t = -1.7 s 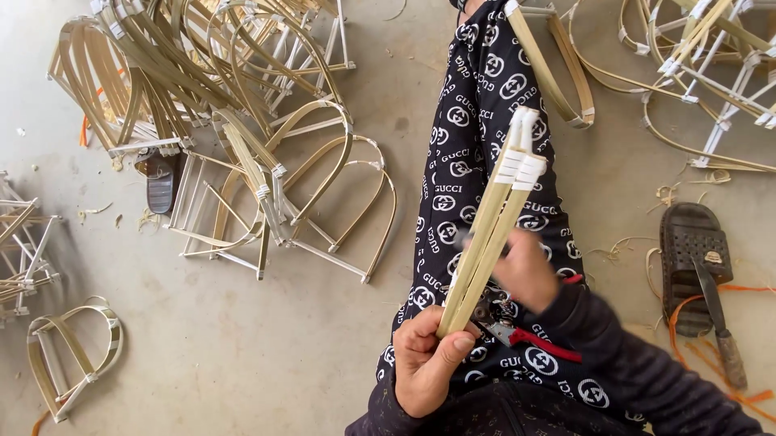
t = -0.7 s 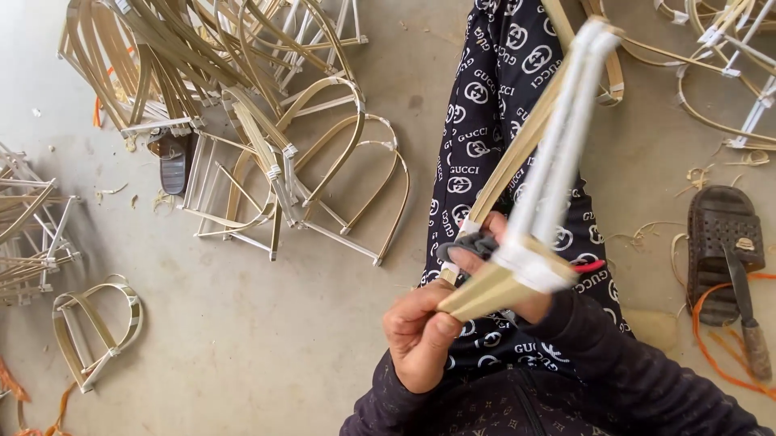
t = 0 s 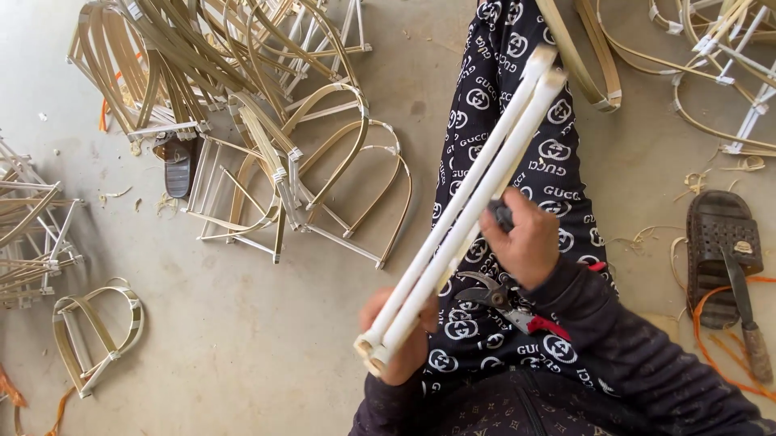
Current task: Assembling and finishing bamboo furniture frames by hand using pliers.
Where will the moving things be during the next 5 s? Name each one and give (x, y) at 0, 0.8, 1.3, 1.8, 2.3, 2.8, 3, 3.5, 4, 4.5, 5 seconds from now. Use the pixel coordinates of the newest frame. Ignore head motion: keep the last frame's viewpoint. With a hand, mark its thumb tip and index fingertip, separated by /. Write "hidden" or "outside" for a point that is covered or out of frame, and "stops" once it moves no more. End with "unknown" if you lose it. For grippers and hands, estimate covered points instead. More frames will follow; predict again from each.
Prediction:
U-shaped bamboo frame with white crossbar: (467, 218) (571, 256) (288, 218) (415, 239) (399, 300) (464, 315) (486, 326) (491, 325) (503, 284) (521, 293) (441, 196)
gray-green cloth: (500, 216) (474, 242) (512, 241) (513, 220) stops
knife with wooden handle: (743, 309) (743, 309) (743, 309) (761, 270) (716, 312) (604, 338) (611, 337) (619, 338) (639, 302) (638, 335) (727, 282)
left hand: (409, 318)/(415, 309) (434, 364)/(458, 349) (244, 315)/(295, 289) (436, 274)/(440, 289) (464, 299)/(452, 255) (473, 291)/(476, 264) (474, 297)/(480, 260) (472, 300)/(476, 260) (474, 302)/(494, 289) (467, 301)/(483, 285) (436, 270)/(448, 245)
right hand: (478, 213)/(486, 205) (460, 243)/(463, 215) (530, 268)/(538, 220) (733, 286)/(773, 286) (720, 270)/(707, 260) (517, 278)/(497, 244) (516, 276)/(498, 239) (517, 274)/(499, 247) (573, 230)/(552, 210) (546, 257)/(526, 243) (711, 226)/(717, 209)

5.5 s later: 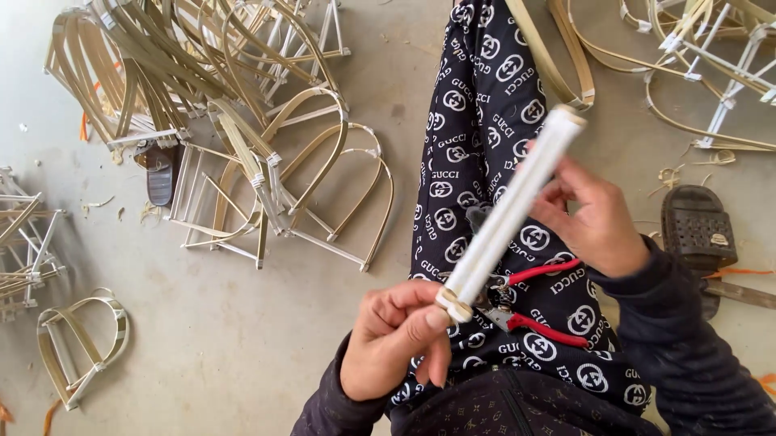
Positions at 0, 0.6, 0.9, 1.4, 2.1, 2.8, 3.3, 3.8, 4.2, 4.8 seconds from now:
U-shaped bamboo frame with white crossbar: (509, 216) (508, 234) (502, 216) hidden hidden hidden hidden hidden hidden hidden
U-shaped bamboo frame with white crossbar: (347, 206) (347, 206) (347, 206) (347, 206) (469, 231) (466, 191) (453, 259) (520, 262) (411, 219) (547, 255)
gray-green cloth: (480, 220) (480, 220) (480, 220) (480, 220) (480, 220) (480, 220) (480, 220) (480, 220) (480, 220) (498, 189)
left hand: (438, 310)/(459, 307) (445, 328)/(465, 307) (387, 247)/(391, 208) (374, 225)/(367, 216) (410, 312)/(435, 290) (373, 263)/(319, 226) (399, 227)/(385, 188) (409, 261)/(456, 262) (412, 268)/(426, 247) (441, 275)/(452, 253)
right hand: (535, 202)/(534, 157) (530, 208)/(510, 196) (559, 201)/(544, 191) (683, 153)/(666, 151) (589, 174)/(546, 164) (554, 251)/(564, 209) (545, 370)/(554, 326) (596, 209)/(577, 194) (517, 198)/(542, 140) (478, 190)/(492, 169)

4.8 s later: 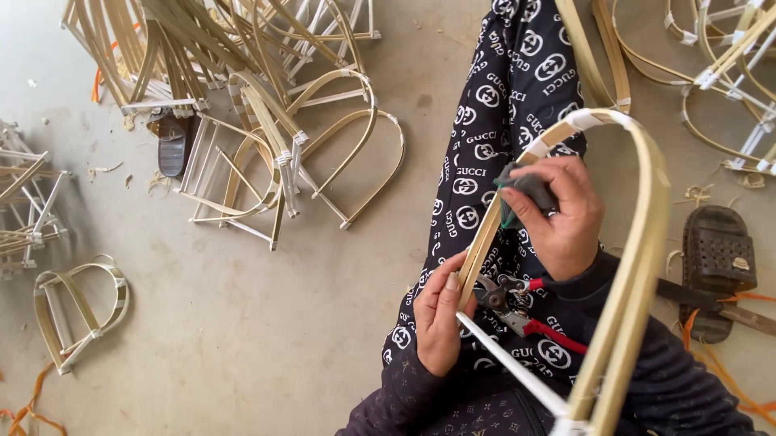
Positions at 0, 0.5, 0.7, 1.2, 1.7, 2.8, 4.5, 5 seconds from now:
U-shaped bamboo frame with white crossbar: (570, 266) (573, 273) (601, 286) (603, 281) (590, 270) (626, 287) hidden hidden
gray-green cloth: (525, 194) (504, 297) (567, 227) (554, 206) (554, 197) (507, 282) (509, 204) (523, 192)
left hand: (453, 277)/(465, 254) (440, 273)/(459, 254) (453, 277)/(477, 262) (465, 282)/(486, 270) (459, 273)/(485, 270) (480, 293)/(492, 273) unknown
right hand: (503, 192)/(520, 172) (506, 294)/(497, 284) (552, 224)/(553, 206) (540, 187)/(552, 184) (526, 192)/(543, 189) (488, 284)/(489, 267) (486, 206)/(512, 183) (510, 198)/(535, 158)

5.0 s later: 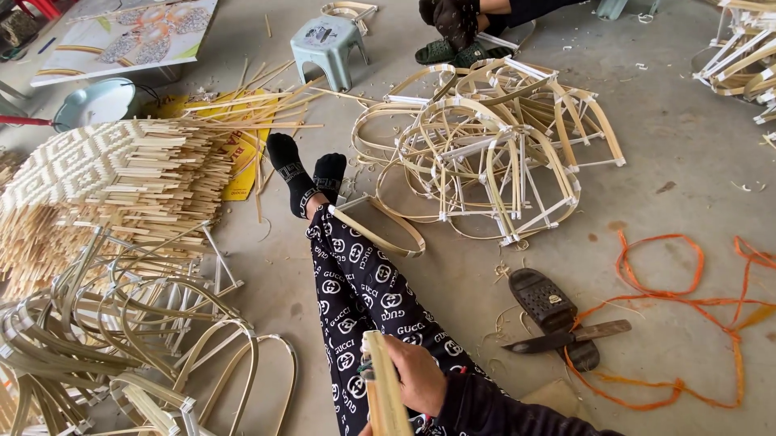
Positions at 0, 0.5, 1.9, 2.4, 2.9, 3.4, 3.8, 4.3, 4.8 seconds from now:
U-shaped bamboo frame with white crossbar: hidden (355, 402) (393, 367) (399, 357) (364, 403) outside outside (317, 411) (374, 409)
gray-green cloth: (367, 367) (382, 385) (384, 402) (379, 352) (398, 384) (409, 349) (408, 381) (360, 381) (357, 377)
right hand: (366, 375)/(368, 339) (371, 396)/(368, 376) (383, 411)/(379, 401) (379, 359)/(381, 344) (388, 394)/(394, 379) (402, 347)/(394, 341) (391, 391)/(387, 376) (385, 399)/(372, 355) (394, 381)/(372, 365)

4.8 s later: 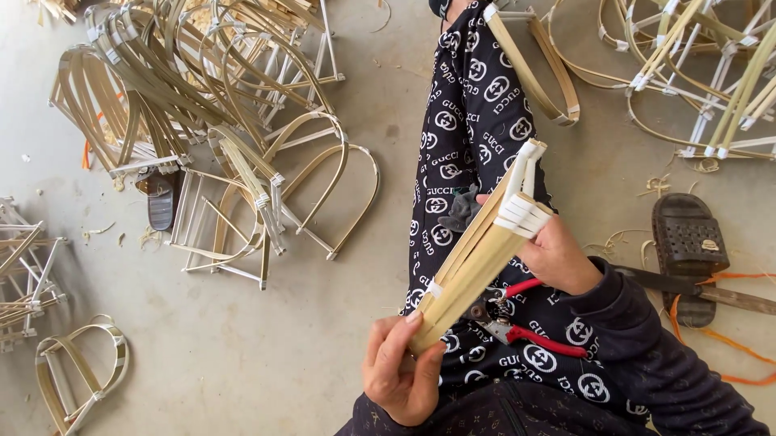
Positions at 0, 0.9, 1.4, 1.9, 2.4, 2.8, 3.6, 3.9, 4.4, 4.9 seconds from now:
U-shaped bamboo frame with white crossbar: (479, 248) (402, 334) (452, 354) (451, 261) (553, 290) (592, 313) (602, 315) (599, 318) (566, 310) (538, 304)
knife with wooden handle: (697, 289) (697, 289) (697, 289) (699, 290) (648, 305) (571, 345) (583, 343) (585, 343) (589, 323) (583, 325)
left hand: (440, 339)/(411, 313) (353, 232)/(409, 213) (430, 280)/(441, 276) (420, 252)/(440, 240) (446, 278)/(465, 256) (461, 297)/(482, 275) (459, 307)/(484, 287) (459, 308)/(483, 288) (452, 307)/(473, 290) (447, 303)/(467, 287)
right hand: (502, 229)/(484, 202) (444, 288)/(442, 291) (467, 283)/(457, 285) (626, 285)/(639, 270) (624, 253)/(616, 225) (535, 290)/(512, 255) (552, 292)/(527, 267) (556, 286)/(532, 267) (553, 262)/(534, 236) (543, 250)/(536, 215)

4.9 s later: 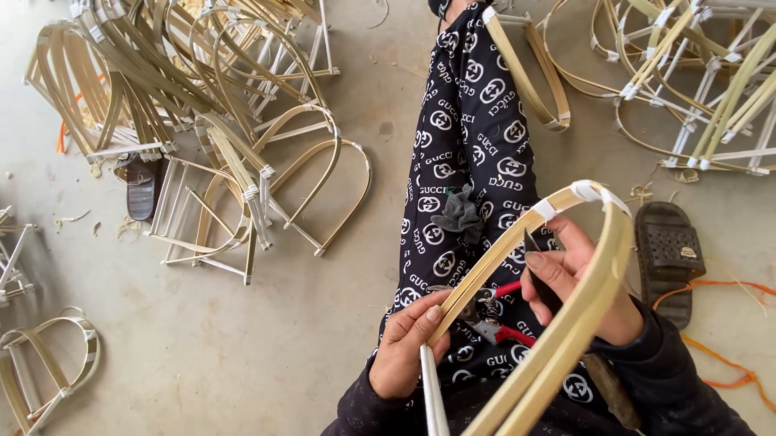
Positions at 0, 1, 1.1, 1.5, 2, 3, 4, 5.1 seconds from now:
U-shaped bamboo frame with white crossbar: (527, 315) (568, 331) (571, 330) (570, 329) (501, 324) (534, 214) (483, 246) (515, 266)
knife with wooden handle: (576, 339) (565, 346) (576, 339) (573, 339) (543, 305) (534, 309) (536, 351) (530, 357)
left hand: (436, 311)/(456, 295) (436, 323)/(458, 305) (436, 326)/(459, 307) (438, 325)/(461, 307) (395, 308)/(410, 287) (437, 257)/(448, 236) (423, 300)/(436, 276) (429, 305)/(445, 284)
right hand: (534, 260)/(528, 225) (544, 272)/(529, 249) (557, 261)/(535, 252) (555, 262)/(532, 243) (539, 275)/(536, 221) (479, 239)/(458, 241) (471, 274)/(452, 246) (451, 293)/(435, 278)

